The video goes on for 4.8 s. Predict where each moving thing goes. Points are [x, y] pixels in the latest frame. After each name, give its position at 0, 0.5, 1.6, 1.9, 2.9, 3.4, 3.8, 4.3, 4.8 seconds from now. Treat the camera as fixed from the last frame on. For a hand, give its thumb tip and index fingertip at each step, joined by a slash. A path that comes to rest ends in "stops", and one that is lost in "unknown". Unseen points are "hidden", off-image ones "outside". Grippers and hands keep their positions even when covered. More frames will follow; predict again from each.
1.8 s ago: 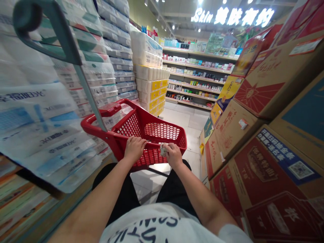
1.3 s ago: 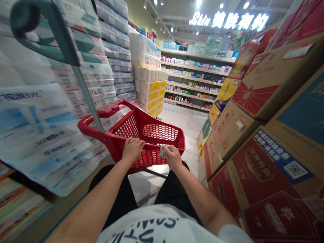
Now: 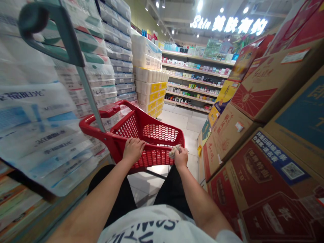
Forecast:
crumpled grey cleaning rag: [174, 151] [160, 151] [153, 158] [150, 160] [163, 157] [165, 158] [169, 158] [173, 159] [175, 159]
left hand: [145, 144]/[145, 144] [145, 144]/[145, 144] [142, 150]/[146, 143] [142, 149]/[146, 143] [142, 149]/[145, 143] [145, 150]/[149, 144] stops
right hand: [177, 150]/[176, 150] [164, 154]/[160, 148] [156, 157]/[152, 155] [152, 159]/[149, 157] [166, 158]/[163, 155] [169, 157]/[166, 155] [173, 161]/[169, 156] [177, 162]/[174, 156] [179, 159]/[177, 156]

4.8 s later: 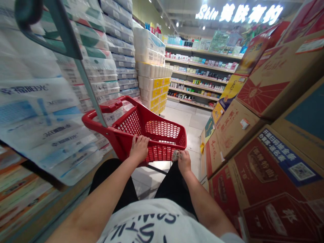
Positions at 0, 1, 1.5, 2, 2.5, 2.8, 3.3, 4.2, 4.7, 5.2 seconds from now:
crumpled grey cleaning rag: [176, 155] [165, 153] [160, 151] [154, 150] [151, 151] [150, 151] [150, 151] [150, 151] [154, 154] [154, 150]
right hand: [181, 155]/[178, 152] [169, 154]/[166, 150] [164, 153]/[160, 151] [158, 152]/[155, 150] [156, 151]/[153, 149] [154, 151]/[152, 150] [153, 151]/[152, 151] [154, 151]/[153, 150] [157, 153]/[155, 152] [158, 152]/[155, 149]

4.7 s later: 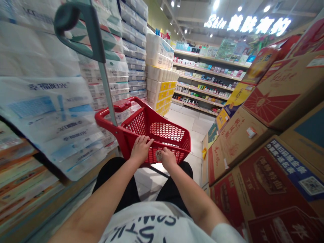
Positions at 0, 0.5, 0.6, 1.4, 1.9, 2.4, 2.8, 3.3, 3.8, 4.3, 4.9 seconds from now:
crumpled grey cleaning rag: [159, 155] [159, 152] [160, 154] [160, 151] [158, 153] [160, 152] [160, 150] [160, 151] [158, 150] [159, 150] [161, 149]
left hand: [148, 146]/[154, 140] [148, 146]/[154, 140] [148, 146]/[154, 140] [148, 146]/[153, 140] [148, 146]/[153, 140] [151, 145]/[154, 138] [151, 148]/[153, 138] [147, 156]/[151, 147] [149, 157]/[151, 148] stops
right hand: [162, 155]/[161, 154] [163, 154]/[161, 151] [164, 154]/[161, 152] [165, 154]/[161, 150] [163, 154]/[160, 151] [164, 155]/[161, 151] [164, 153]/[161, 150] [164, 153]/[161, 150] [163, 153]/[159, 149] [163, 152]/[160, 147] [165, 151]/[162, 146]

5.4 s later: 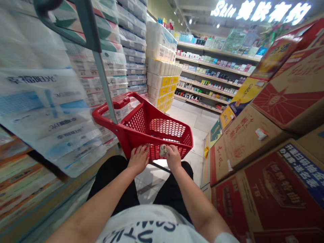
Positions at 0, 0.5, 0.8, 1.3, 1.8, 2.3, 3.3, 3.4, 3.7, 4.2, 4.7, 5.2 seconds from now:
crumpled grey cleaning rag: [164, 151] [167, 152] [165, 151] [156, 153] [159, 154] [170, 153] [179, 156] [180, 155] [183, 153] [183, 150] [182, 151] [167, 154]
left hand: [148, 156]/[150, 145] [147, 156]/[150, 145] [146, 155]/[149, 145] [145, 157]/[149, 145] [145, 157]/[149, 146] [145, 157]/[149, 146] [145, 157]/[149, 146] [145, 157]/[149, 146] [145, 157]/[149, 146] [145, 157]/[149, 146] [144, 152]/[149, 142] [140, 140]/[141, 132]
right hand: [168, 154]/[165, 148] [173, 155]/[170, 149] [169, 153]/[166, 148] [159, 154]/[157, 150] [164, 156]/[160, 152] [175, 156]/[171, 151] [183, 157]/[180, 153] [184, 157]/[182, 152] [187, 155]/[184, 151] [187, 151]/[185, 148] [185, 151]/[184, 146] [171, 156]/[170, 152]

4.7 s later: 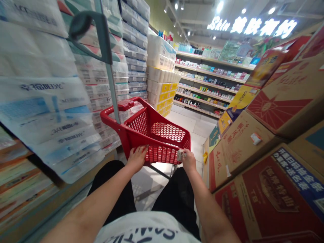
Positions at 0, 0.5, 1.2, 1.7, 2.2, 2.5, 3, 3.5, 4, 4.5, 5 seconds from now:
red shopping cart: [151, 132] [153, 130] [156, 136] [162, 135] [166, 136] stops
crumpled grey cleaning rag: [180, 155] [165, 159] [154, 161] [146, 162] [157, 164] [151, 164] [147, 164] [149, 169] [152, 171] [154, 171] [156, 170]
left hand: [142, 156]/[148, 146] [139, 144]/[141, 137] [143, 148]/[141, 138] [147, 149]/[149, 141] [150, 159]/[154, 158] [148, 159]/[154, 159] [146, 162]/[155, 157] [144, 162]/[154, 155] [146, 162]/[155, 154] [144, 162]/[154, 154] [143, 163]/[154, 154]
right hand: [184, 155]/[182, 151] [170, 160]/[168, 156] [159, 162]/[157, 156] [148, 164]/[147, 158] [161, 165]/[156, 158] [153, 168]/[149, 163] [149, 169]/[146, 166] [151, 171]/[149, 167] [156, 170]/[153, 166] [157, 169]/[155, 167] [159, 170]/[157, 169]

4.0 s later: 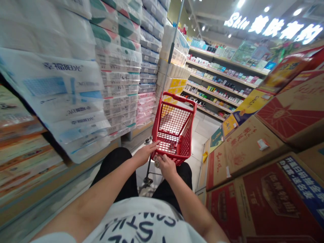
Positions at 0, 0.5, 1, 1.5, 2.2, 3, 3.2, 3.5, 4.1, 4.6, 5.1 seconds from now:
crumpled grey cleaning rag: [157, 162] [159, 162] [161, 161] [165, 157] [159, 150] [161, 160] [161, 157] [159, 156] [163, 160] stops
left hand: [152, 152]/[161, 146] [150, 152]/[160, 146] [149, 153]/[161, 146] [146, 151]/[158, 145] [142, 149]/[153, 140] [144, 152]/[156, 143] [145, 152]/[156, 143] [145, 152]/[156, 143] [145, 152]/[156, 143] [143, 152]/[155, 142] [144, 149]/[152, 141]
right hand: [160, 161]/[158, 157] [161, 161]/[160, 158] [163, 162]/[162, 160] [171, 159]/[166, 154] [162, 154]/[159, 146] [162, 160]/[159, 157] [163, 160]/[159, 157] [161, 159]/[157, 154] [166, 161]/[162, 159] stops

